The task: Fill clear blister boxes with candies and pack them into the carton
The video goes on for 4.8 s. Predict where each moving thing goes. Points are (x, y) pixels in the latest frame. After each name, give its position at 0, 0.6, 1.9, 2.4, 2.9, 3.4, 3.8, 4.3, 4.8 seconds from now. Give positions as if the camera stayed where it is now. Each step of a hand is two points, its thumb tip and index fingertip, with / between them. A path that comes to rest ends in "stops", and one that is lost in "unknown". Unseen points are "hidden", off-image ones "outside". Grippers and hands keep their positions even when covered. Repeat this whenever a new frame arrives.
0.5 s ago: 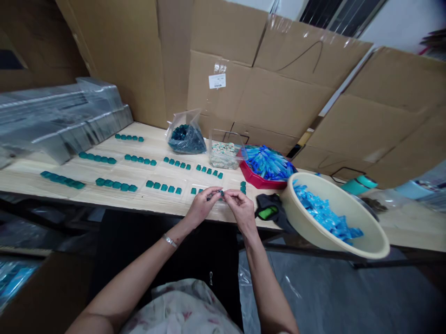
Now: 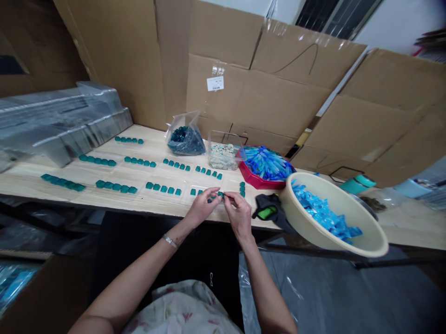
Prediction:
handful of dark teal candies: (210, 199) hidden (214, 208) (214, 207) (215, 209) (217, 200) hidden hidden hidden
teal square candy: (221, 194) (222, 197) (243, 201) stops
teal square candy: hidden hidden hidden (218, 204) (228, 197) (228, 196) (232, 205) (244, 204) (243, 207)
left hand: (220, 197)/(222, 190) (220, 199)/(227, 193) (218, 188)/(225, 197) (212, 184)/(224, 193) (226, 193)/(225, 193) (227, 200)/(228, 196) (230, 207)/(237, 203) (228, 214)/(228, 216) (226, 212)/(227, 217)
right hand: (226, 197)/(223, 195) (227, 199)/(227, 194) (242, 201)/(239, 200) (219, 205)/(217, 206) (230, 195)/(229, 196) (232, 198)/(230, 195) (234, 204)/(234, 203) (250, 205)/(244, 201) (247, 209)/(242, 205)

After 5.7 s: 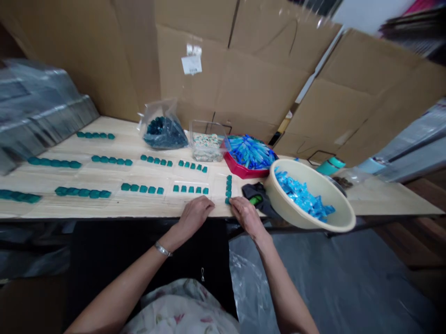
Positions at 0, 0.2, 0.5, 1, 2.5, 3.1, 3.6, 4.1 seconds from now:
handful of dark teal candies: hidden (194, 193) (161, 129) hidden hidden hidden hidden hidden
black and green pouch: (257, 198) (257, 198) (257, 198) (257, 198) (269, 215) (273, 203) (270, 202) (284, 206)
left hand: (215, 206)/(216, 209) (200, 182)/(205, 181) (165, 125)/(168, 118) (192, 131)/(191, 135) (272, 200)/(271, 192) (276, 191)/(271, 185) (270, 189)/(267, 189) (270, 214)/(283, 204)
right hand: (232, 207)/(225, 202) (240, 204)/(235, 194) (231, 208)/(225, 200) (241, 199)/(237, 196) (281, 227)/(283, 223) (259, 213)/(261, 211) (292, 211)/(282, 207) (272, 210)/(268, 199)

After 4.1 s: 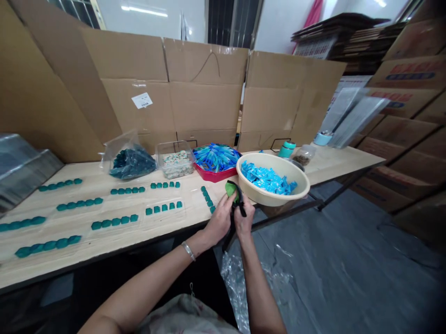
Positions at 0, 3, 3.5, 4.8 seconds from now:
black and green pouch: (234, 195) hidden (181, 183) (181, 183)
right hand: (233, 202)/(230, 193) (102, 223)/(92, 219) (29, 229)/(28, 235) (71, 163)/(73, 167)

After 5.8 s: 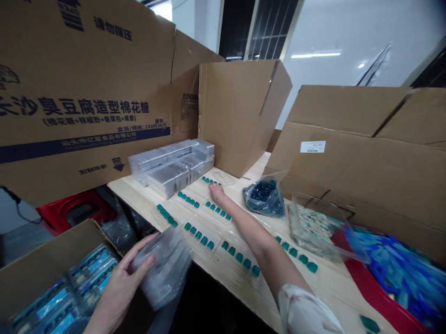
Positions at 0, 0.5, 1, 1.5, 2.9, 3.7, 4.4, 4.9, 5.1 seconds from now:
stack of clear blister trays: (164, 267) (170, 264) (175, 261) (178, 257) (207, 250) (183, 251) (203, 245) (204, 243) (203, 242)
blister tray filled with teal candies: (211, 182) (231, 231) stops
clear blister tray: hidden hidden (221, 179) (217, 177) (213, 207) stops
clear blister tray: hidden hidden hidden hidden (209, 238) (226, 204) hidden hidden hidden
left hand: (153, 252)/(154, 237) (163, 248)/(164, 234) (167, 246)/(169, 233) (172, 238)/(174, 227) (223, 259)/(213, 227) (195, 238)/(188, 222) (219, 248)/(211, 223) (219, 248)/(211, 221) (218, 243)/(211, 219)
right hand: (211, 189)/(209, 190) (242, 252)/(233, 253) (217, 185)/(220, 182) (226, 186)/(224, 189) (218, 250)/(214, 250) (244, 200)/(243, 201) (213, 243)/(210, 245) (214, 241)/(212, 242) (214, 235)/(213, 237)

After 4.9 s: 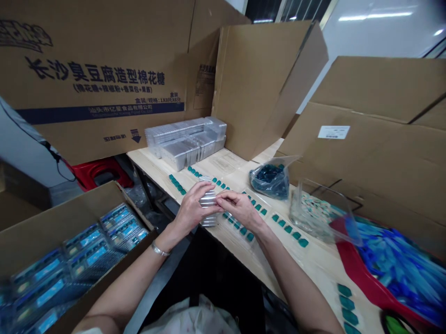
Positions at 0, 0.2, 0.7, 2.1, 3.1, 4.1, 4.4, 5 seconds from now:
stack of clear blister trays: (208, 203) (207, 202) (199, 196) (201, 192) (202, 189) (200, 191) (209, 191) (202, 190)
clear blister tray: (212, 196) (211, 195) (234, 168) hidden hidden hidden hidden hidden
clear blister tray: hidden hidden hidden hidden (204, 181) (233, 162) hidden hidden
clear blister tray: hidden hidden hidden hidden hidden hidden (212, 183) (232, 165)
left hand: (221, 209)/(216, 187) (220, 205)/(216, 186) (211, 194)/(205, 178) (213, 194)/(209, 178) (213, 193)/(210, 177) (214, 191)/(208, 175) (222, 195)/(218, 178) (215, 189)/(210, 174)
right hand: (217, 200)/(215, 202) (217, 198)/(216, 200) (247, 165)/(246, 167) (213, 190)/(211, 190) (210, 188)/(207, 190) (246, 165)/(245, 167) (216, 189)/(213, 189) (250, 163)/(248, 167)

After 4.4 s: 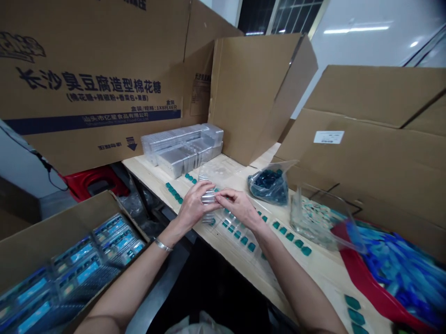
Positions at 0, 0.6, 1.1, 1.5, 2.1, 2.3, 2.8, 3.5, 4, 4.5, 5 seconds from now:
clear blister tray: (210, 192) (230, 173) hidden hidden hidden hidden hidden hidden hidden hidden hidden
clear blister tray: hidden hidden hidden hidden (213, 192) (216, 189) (223, 168) hidden hidden hidden hidden
left hand: (221, 205)/(217, 186) (213, 198)/(208, 183) (222, 203)/(219, 186) (219, 203)/(213, 183) (224, 203)/(219, 182) (222, 204)/(215, 181) (225, 206)/(217, 181) (225, 203)/(221, 184) (223, 203)/(220, 184) (219, 197)/(217, 184) (218, 197)/(212, 180)
right hand: (214, 199)/(211, 199) (248, 170)/(246, 174) (216, 199)/(214, 201) (231, 187)/(229, 192) (217, 199)/(216, 201) (224, 193)/(223, 197) (228, 190)/(226, 191) (220, 197)/(218, 198) (218, 195)/(216, 198) (215, 194)/(214, 196) (225, 187)/(223, 192)

